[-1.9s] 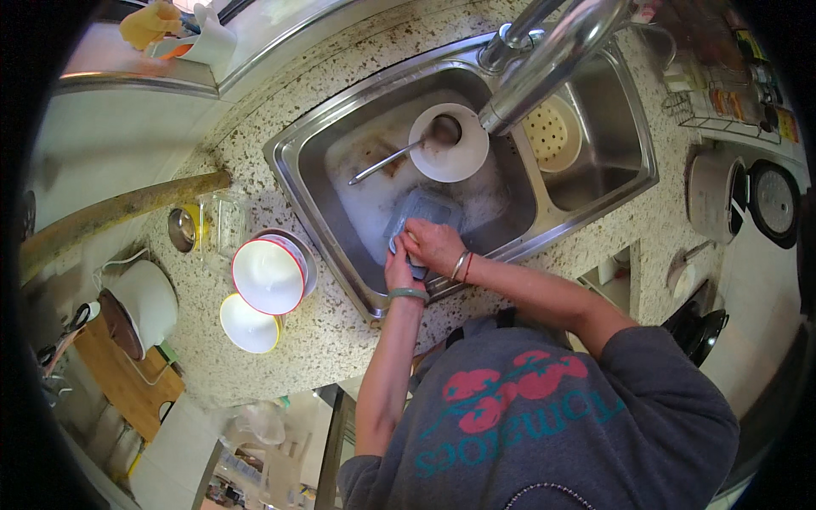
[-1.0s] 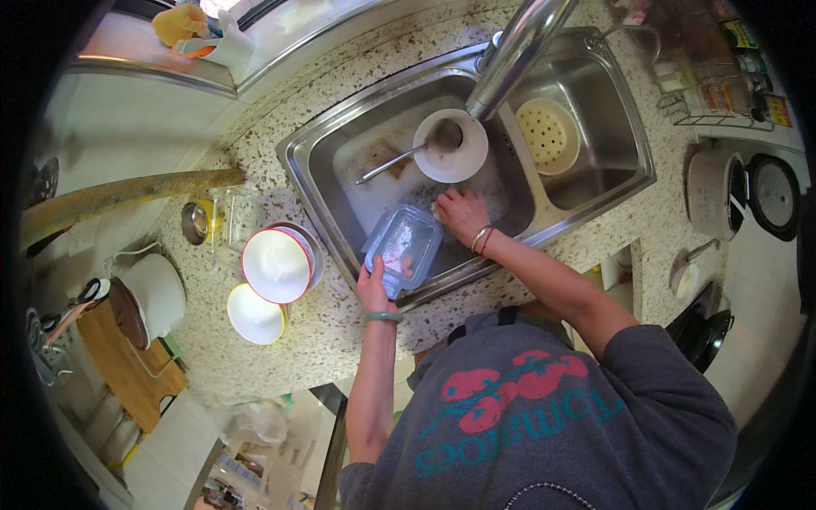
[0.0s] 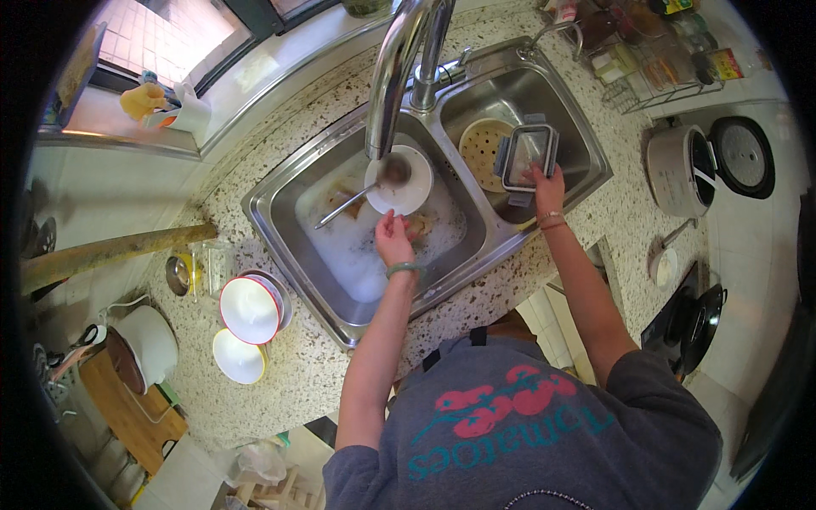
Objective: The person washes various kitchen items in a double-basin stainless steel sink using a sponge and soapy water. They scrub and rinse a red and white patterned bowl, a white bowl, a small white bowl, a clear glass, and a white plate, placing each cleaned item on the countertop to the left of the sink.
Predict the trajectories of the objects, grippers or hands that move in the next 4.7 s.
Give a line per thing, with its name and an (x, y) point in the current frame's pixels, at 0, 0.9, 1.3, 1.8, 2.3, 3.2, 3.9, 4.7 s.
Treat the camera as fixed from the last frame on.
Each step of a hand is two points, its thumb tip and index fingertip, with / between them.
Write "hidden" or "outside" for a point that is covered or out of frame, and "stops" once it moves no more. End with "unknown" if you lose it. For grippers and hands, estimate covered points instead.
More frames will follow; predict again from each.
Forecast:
clear rectangular container lid: (528, 157) (482, 156) stops
metal ladle: (367, 190) (366, 232) (381, 263) (391, 265) (394, 267) (391, 268) (361, 273) (382, 271)
beige dishcloth: (418, 226) (416, 237) (429, 240) (391, 244) (392, 239) (391, 248) (417, 236) (382, 238)
left hand: (397, 217)/(396, 211) (369, 262)/(368, 258) (388, 277)/(383, 270) (401, 270)/(398, 266) (402, 271)/(406, 264) (388, 270)/(398, 265) (372, 283)/(377, 276) (381, 292)/(383, 289)
right hand: (533, 165)/(536, 161) (423, 249)/(414, 237) (431, 247)/(432, 236) (407, 251)/(402, 242) (398, 254)/(395, 239) (402, 251)/(397, 238) (419, 241)/(411, 233) (381, 232)/(380, 238)

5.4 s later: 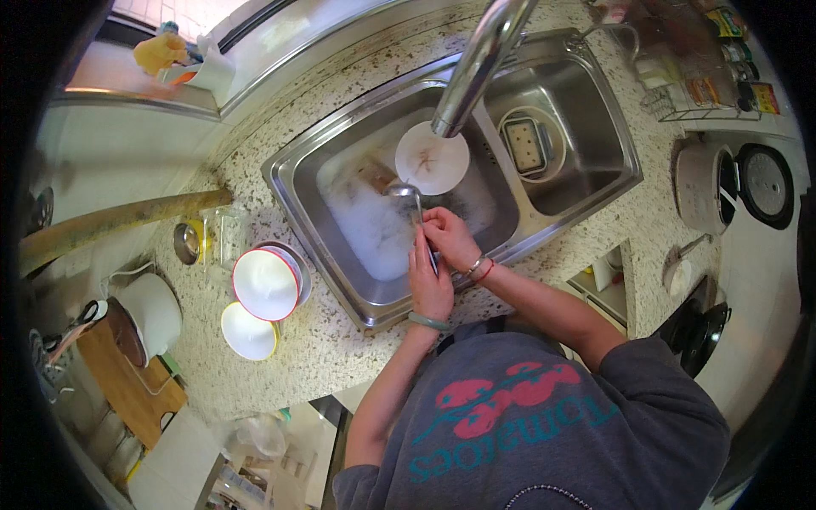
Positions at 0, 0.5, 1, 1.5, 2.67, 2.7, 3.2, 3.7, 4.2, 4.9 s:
metal ladle: (420, 215) (538, 144) (526, 144) (515, 146) stops
beige dishcloth: (416, 218) (424, 218) hidden hidden (424, 216) (421, 216) (409, 241) (416, 230) (415, 265) (399, 218)
large white bowl: (432, 158) (432, 158) (428, 167) (398, 230) (421, 234) (420, 234) (423, 236) (415, 233) (402, 237) (420, 241)
left hand: (440, 256)/(422, 228) (441, 192)/(447, 196) (430, 197)/(415, 180) (384, 241)/(358, 231) (393, 223)/(395, 227) (394, 222)/(396, 225) (390, 229)/(401, 236) (396, 225)/(391, 229) (389, 232)/(375, 225) (387, 233)/(384, 234)
right hand: (423, 223)/(421, 221) (538, 155)/(534, 141) (535, 155)/(532, 142) (441, 233)/(427, 225) (428, 221)/(417, 209) (427, 220)/(417, 208) (396, 233)/(396, 228) (418, 236)/(416, 229) (425, 260)/(422, 255) (398, 227)/(398, 218)

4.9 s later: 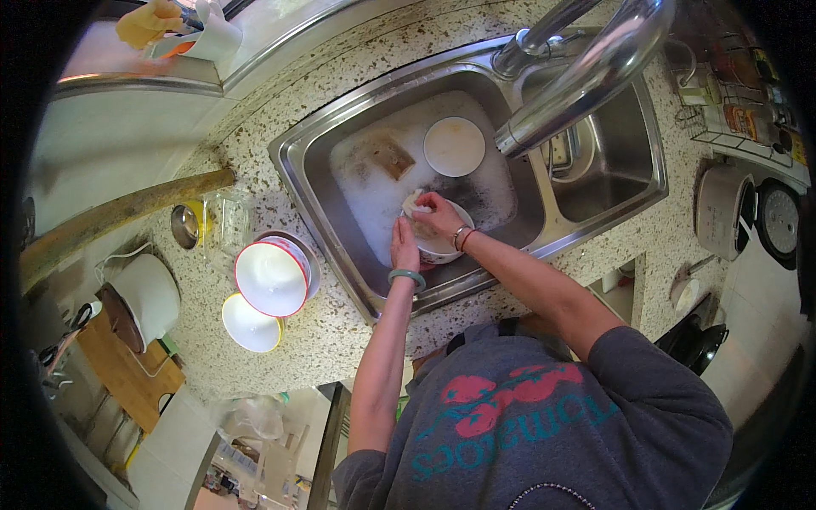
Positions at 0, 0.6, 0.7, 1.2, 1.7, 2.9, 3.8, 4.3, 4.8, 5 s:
beige dishcloth: (416, 204) (429, 210) (429, 200) (441, 220) (422, 241) (421, 219) (462, 166) (430, 220) (435, 233) (469, 219)
large white bowl: (437, 232) (414, 231) (413, 232) (412, 216) (425, 202) (454, 233) (442, 222) (412, 213) (387, 209) (404, 219)
left hand: (402, 219)/(397, 219) (391, 233)/(372, 221) (392, 237)/(374, 225) (412, 231)/(425, 222) (426, 229)/(449, 213) (435, 257)/(469, 246) (376, 212)/(412, 193) (368, 223)/(395, 198) (334, 219)/(362, 193) (376, 210)/(391, 204)
right hand: (414, 213)/(414, 203) (438, 208)/(433, 200) (447, 206)/(441, 195) (456, 253)/(457, 237) (423, 270)/(415, 257) (457, 171)/(432, 182) (481, 165)/(464, 165) (430, 250)/(430, 228) (459, 245)/(446, 243) (469, 207)/(461, 193)

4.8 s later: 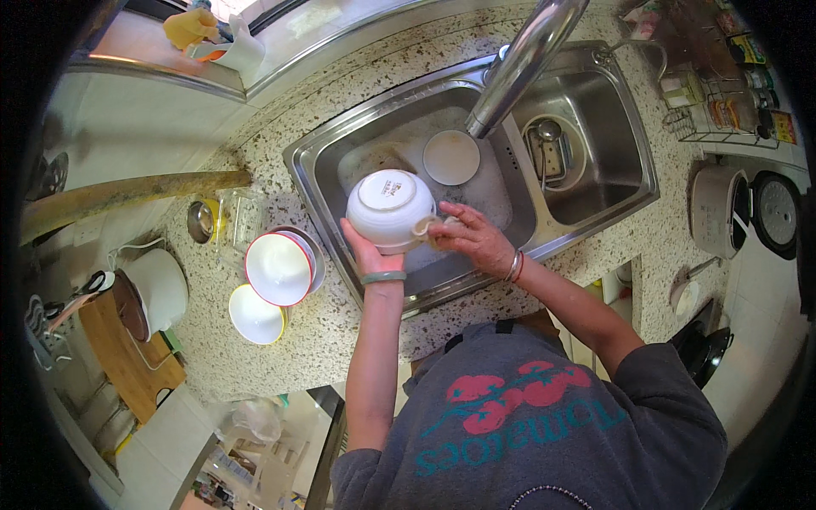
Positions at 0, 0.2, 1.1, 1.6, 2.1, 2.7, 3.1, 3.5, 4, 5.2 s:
beige dishcloth: (433, 231) (465, 217) (465, 217) (465, 217) (465, 217) hidden hidden hidden (455, 198) (436, 198)
large white bowl: (390, 212) (404, 218) (332, 339) (325, 336) stops
small blue-rimmed white bowl: (451, 158) (451, 158) (451, 158) (451, 158) (455, 171) (439, 203) (421, 224) (444, 223) (442, 228) (440, 234)
left hand: (341, 218)/(368, 196) (379, 208)/(394, 205) (370, 348)/(364, 330) (372, 348)/(365, 333) (447, 189)/(432, 183) (430, 221)/(410, 200) (413, 241)/(399, 215) (434, 224)/(417, 215) (425, 213)/(412, 216) (415, 220)/(409, 213)
right hand: (457, 245)/(444, 242) (466, 211)/(459, 198) (361, 327)/(347, 303) (427, 222)/(424, 207) (462, 197)/(457, 194) (471, 237)/(466, 228) (465, 203)/(456, 193) (482, 212)/(476, 196) (466, 209)/(460, 194) (431, 229)/(432, 215)

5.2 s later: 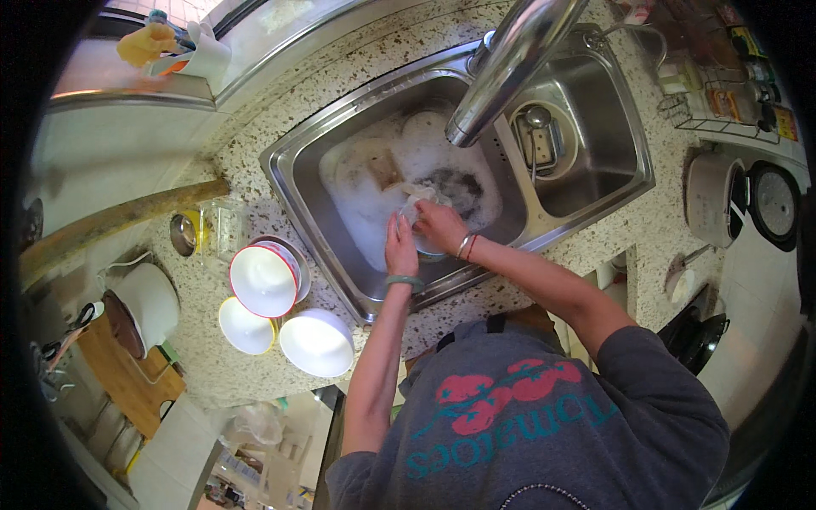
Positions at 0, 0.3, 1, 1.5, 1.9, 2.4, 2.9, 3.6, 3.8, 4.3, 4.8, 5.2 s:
beige dishcloth: (420, 198) (419, 205) (431, 190) (409, 201) (419, 207) (414, 236) (426, 194) (416, 244) (413, 222) (413, 244) (436, 171) (405, 204)
small blue-rimmed white bowl: (427, 232) (422, 228) (415, 236) (425, 231) (421, 234) (414, 232) (409, 234) (417, 226) (417, 230) (413, 227) (403, 220) (405, 198)
left hand: (401, 217)/(394, 210) (403, 215)/(395, 204) (386, 223)/(382, 222) (394, 222)/(390, 213) (401, 226)/(394, 217) (400, 223)/(389, 212) (383, 222)/(380, 220) (405, 218)/(397, 203) (402, 220)/(393, 210) (406, 222)/(396, 209) (404, 235)/(392, 224) (410, 216)/(424, 202)
right hand: (418, 225)/(419, 211) (407, 249)/(401, 242) (429, 197)/(431, 191) (400, 226)/(392, 226) (422, 227)/(423, 219) (425, 257)/(419, 250) (429, 202)/(434, 201) (403, 247)/(400, 245) (422, 239)/(419, 231) (417, 262)/(408, 256) (446, 197)/(446, 194) (421, 245)/(411, 235)

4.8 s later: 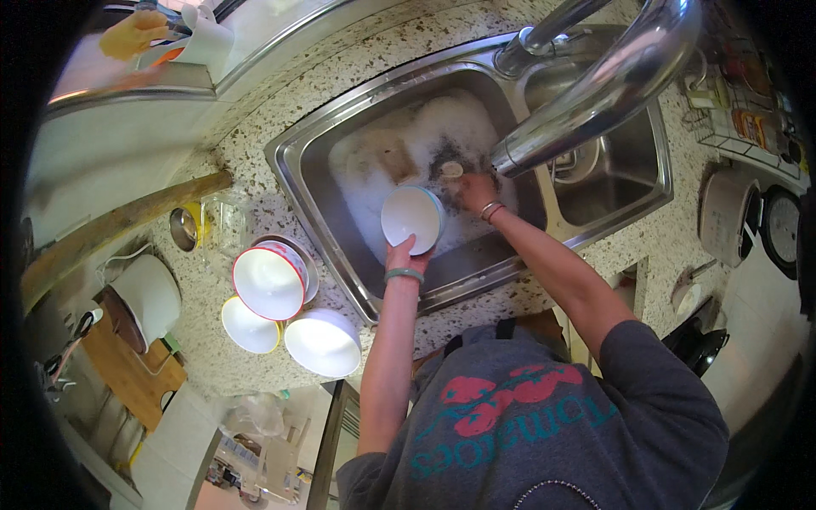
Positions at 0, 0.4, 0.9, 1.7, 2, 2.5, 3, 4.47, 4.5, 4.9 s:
beige dishcloth: (451, 172) (424, 216) (395, 201) (463, 203) (461, 201) (446, 188) (427, 216) (463, 172) stops
small blue-rimmed white bowl: (413, 219) (416, 196) (415, 199) (439, 222) (421, 214) (433, 228) (410, 212) (405, 246) (399, 256) (325, 359)
left hand: (413, 234)/(400, 221) (420, 215)/(435, 200) (429, 221)/(446, 206) (438, 237)/(464, 234) (420, 223)/(440, 221) (382, 199)/(418, 191) (376, 214)/(398, 192) (441, 280)/(433, 273) (434, 288)/(430, 277) (368, 358)/(355, 347)
right hand: (457, 193)/(457, 191) (434, 252)/(424, 241) (411, 230)/(402, 217) (441, 168)/(418, 177) (452, 171)/(435, 171) (452, 176)/(435, 178) (434, 239)/(426, 221) (438, 241)/(426, 236) (435, 250)/(422, 242) (347, 338)/(335, 323)

